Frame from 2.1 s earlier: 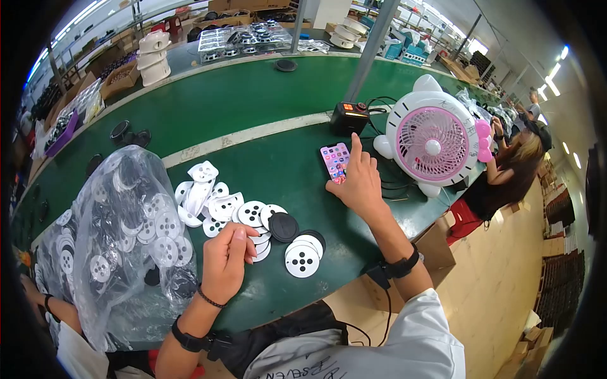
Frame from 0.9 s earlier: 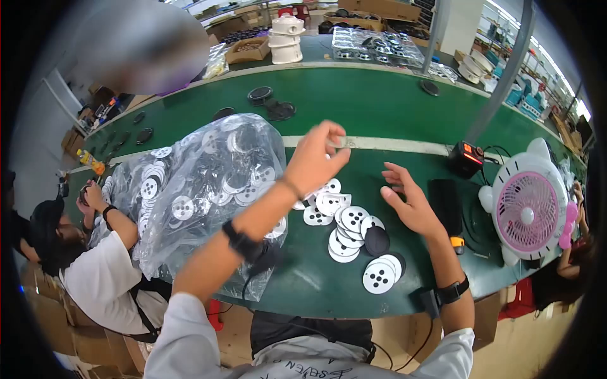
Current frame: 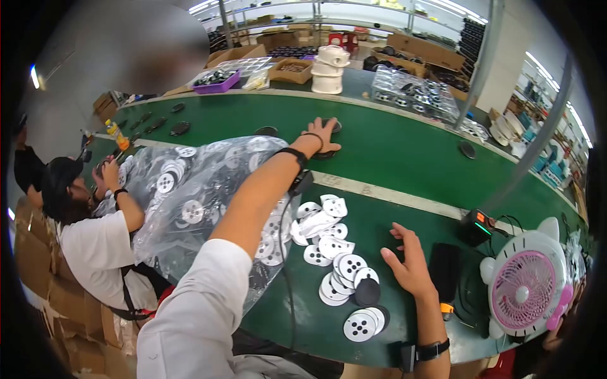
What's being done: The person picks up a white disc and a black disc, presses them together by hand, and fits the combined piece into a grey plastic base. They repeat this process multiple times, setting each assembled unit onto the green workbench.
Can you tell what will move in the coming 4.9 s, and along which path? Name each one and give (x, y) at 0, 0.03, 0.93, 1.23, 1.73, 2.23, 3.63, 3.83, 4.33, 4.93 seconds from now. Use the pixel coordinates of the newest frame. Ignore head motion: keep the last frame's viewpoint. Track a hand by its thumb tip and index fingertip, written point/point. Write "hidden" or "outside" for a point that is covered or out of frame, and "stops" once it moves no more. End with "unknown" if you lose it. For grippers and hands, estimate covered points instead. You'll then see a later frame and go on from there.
grey translucent plastic base: (323, 150) (324, 150) (395, 265) (295, 345) (310, 318) stops
black adhesive disc: (367, 292) (367, 292) (367, 292) (368, 294) (381, 277) (349, 275) (342, 281) (347, 275) (359, 268) (378, 272)
white backing paper with holes: hidden hidden hidden hidden (382, 284) (349, 276) (342, 277) (347, 273) (339, 254) (333, 255)
left hand: (339, 150)/(333, 120) (339, 150)/(334, 118) (394, 239)/(397, 237) (293, 336)/(302, 316) (312, 301)/(311, 275) (348, 280)/(355, 256) (347, 287)/(347, 259) (349, 286)/(348, 259) (326, 248)/(326, 243) (307, 320)/(304, 287)
right hand: (384, 253)/(397, 225) (384, 253)/(398, 225) (395, 268)/(395, 255) (370, 285)/(383, 268) (382, 284)/(387, 268) (360, 291)/(360, 271) (356, 290)/(364, 272) (361, 285)/(376, 273) (371, 285)/(370, 274) (379, 280)/(385, 270)

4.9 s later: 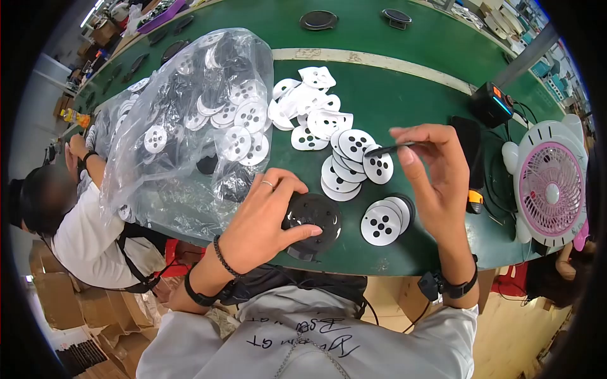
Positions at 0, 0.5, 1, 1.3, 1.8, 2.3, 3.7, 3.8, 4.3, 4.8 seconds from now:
grey translucent plastic base: (312, 223) (315, 160) (371, 126) (369, 135) (380, 141) (380, 135) (381, 137) (386, 138) outside outside
black adhesive disc: (391, 149) (376, 177) (388, 146) (369, 157) (371, 154) (373, 147) (381, 140) (385, 140) outside outside
left hand: (312, 228)/(298, 182) (303, 179)/(309, 122) (337, 147)/(339, 111) (330, 162)/(340, 130) (339, 172)/(357, 147) (342, 173)/(356, 151) (344, 165)/(345, 144) (348, 154)/(348, 137) (333, 57)/(319, 49) (370, 170)/(370, 132)
right hand: (401, 153)/(406, 137) (388, 191)/(399, 136) (396, 171)/(409, 138) (387, 186)/(390, 177) (386, 190)/(384, 175) (388, 186)/(388, 172) (377, 168)/(396, 135) (392, 157)/(399, 131) (385, 170)/(404, 144) (393, 151)/(389, 139)

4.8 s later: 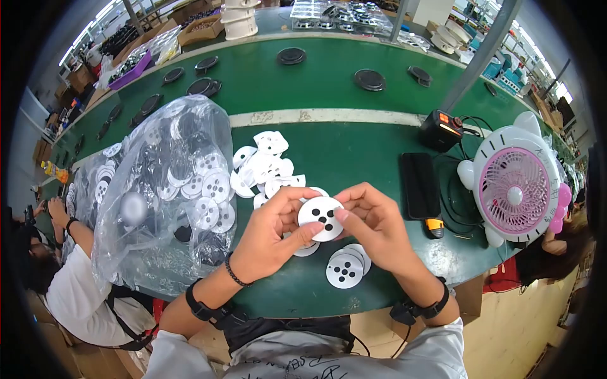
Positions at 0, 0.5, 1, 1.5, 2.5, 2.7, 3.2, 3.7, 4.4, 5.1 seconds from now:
grey translucent plastic base: (200, 87) (200, 87) (200, 87) (200, 87) (200, 87) (255, 77) (272, 71) (323, 193) (318, 205) (316, 200)
black adhesive disc: (322, 219) (301, 220) (300, 222) (304, 212) (344, 194) (357, 187) (368, 181) (333, 237) (330, 232) (322, 219)
white backing paper with holes: (322, 219) (302, 221) (302, 223) (307, 213) hidden hidden hidden hidden hidden hidden
left hand: (320, 230)/(318, 195) (309, 226)/(312, 186) (309, 229)/(312, 188) (320, 241)/(307, 195) (247, 104)/(240, 99) (254, 77)/(232, 72) (257, 70)/(256, 60) (284, 207)/(288, 197) (289, 227)/(294, 220) (299, 236)/(292, 217)
right hand: (338, 211)/(334, 200) (331, 229)/(320, 205) (331, 233)/(320, 209) (331, 225)/(343, 197) (363, 209)/(359, 184) (372, 191)/(378, 179) (373, 190)/(383, 158) (354, 239)/(355, 224) (342, 246)/(347, 240) (344, 230)/(341, 216)

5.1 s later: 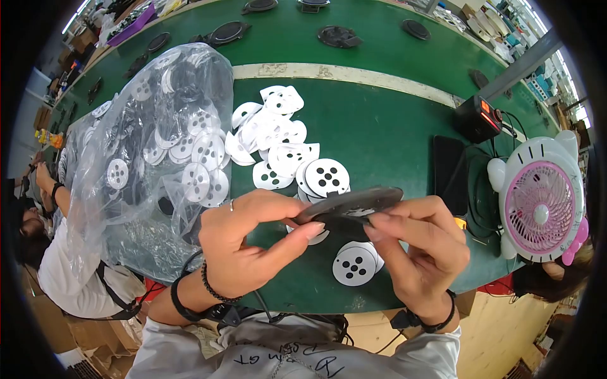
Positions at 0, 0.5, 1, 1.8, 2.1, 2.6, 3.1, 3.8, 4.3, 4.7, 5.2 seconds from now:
grey translucent plastic base: (349, 204) (352, 202) (353, 207) (340, 43) (450, 57) stops
black adhesive disc: (347, 222) (352, 218) (353, 217) (339, 40) (450, 56) stops
black adhesive disc: (354, 266) (354, 266) (354, 266) (354, 266) (354, 266) (353, 239) (343, 196) (325, 206) (333, 200) (344, 207) (364, 175)
white backing paper with holes: hidden hidden hidden hidden hidden (348, 234) (338, 192) (322, 203) (330, 198) (336, 203) (295, 63)
left hand: (308, 232)/(302, 208) (317, 235)/(314, 212) (321, 232)/(316, 216) (308, 46)/(311, 48) (288, 114)/(294, 95) (266, 305)/(266, 266) (347, 209)/(346, 155) (343, 216)/(344, 173) (349, 226)/(346, 176) (343, 234)/(342, 206) (284, 68)/(282, 64)
right hand: (369, 232)/(372, 218) (380, 219)/(406, 199) (380, 222)/(435, 177) (419, 173)/(422, 154) (379, 255)/(389, 211) (371, 245)/(360, 223) (372, 222)/(372, 190) (363, 226)/(353, 184) (360, 222)/(372, 185) (359, 227)/(379, 203) (388, 208)/(389, 193)

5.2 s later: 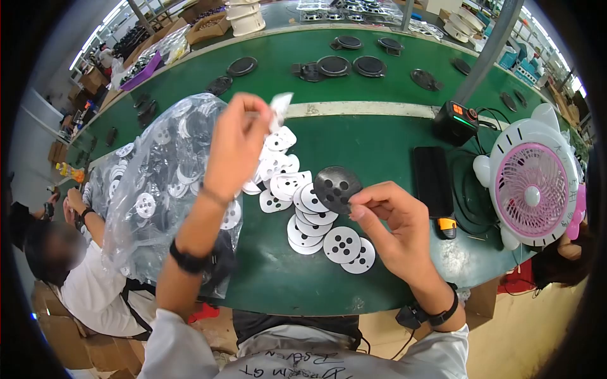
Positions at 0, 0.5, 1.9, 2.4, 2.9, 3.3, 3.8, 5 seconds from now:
grey translucent plastic base: (333, 65) (346, 64) (305, 220) (291, 199) (290, 194) (303, 204) (308, 205) (316, 204)
black adhesive disc: (338, 189) (374, 183) (342, 271) (302, 242) (298, 228) (298, 222) (300, 216) (317, 208)
left hand: (270, 116)/(269, 113) (346, 70)/(324, 56) (269, 220)/(266, 190) (280, 199)/(283, 166) (285, 221)/(284, 186) (290, 223)/(298, 200) (293, 226)/(304, 207) (309, 231)/(303, 208)
right hand: (357, 211)/(355, 199) (378, 188)/(384, 174) (355, 262)/(352, 249) (339, 249)/(340, 243) (341, 238)/(331, 236) (344, 236)/(328, 229) (344, 243)/(329, 233) (353, 210)/(374, 175)

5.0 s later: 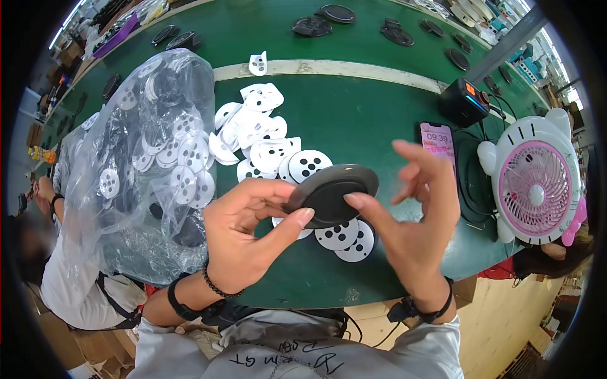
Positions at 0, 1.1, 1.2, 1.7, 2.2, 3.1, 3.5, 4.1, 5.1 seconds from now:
grey translucent plastic base: (333, 193) (294, 2) stops
black adhesive disc: (335, 200) (294, 1) stops
black disc with white backing: (310, 167) (313, 165) (319, 167) (306, 198) (304, 211) (305, 214) (304, 213) (305, 211) (331, 187)
left hand: (303, 218)/(296, 187) (318, 192)/(313, 145) (321, 200)/(322, 147) (328, 217)/(329, 165) (319, 230)/(327, 178) (320, 233)/(330, 183) (317, 233)/(329, 183) (317, 233)/(328, 182) (320, 217)/(319, 199)
right hand: (361, 192)/(394, 151) (346, 196)/(359, 169) (345, 195)/(355, 168) (348, 218)/(339, 186) (342, 225)/(330, 200) (338, 228)/(328, 206) (340, 228)/(329, 205) (333, 227)/(335, 195) (342, 213)/(354, 196)

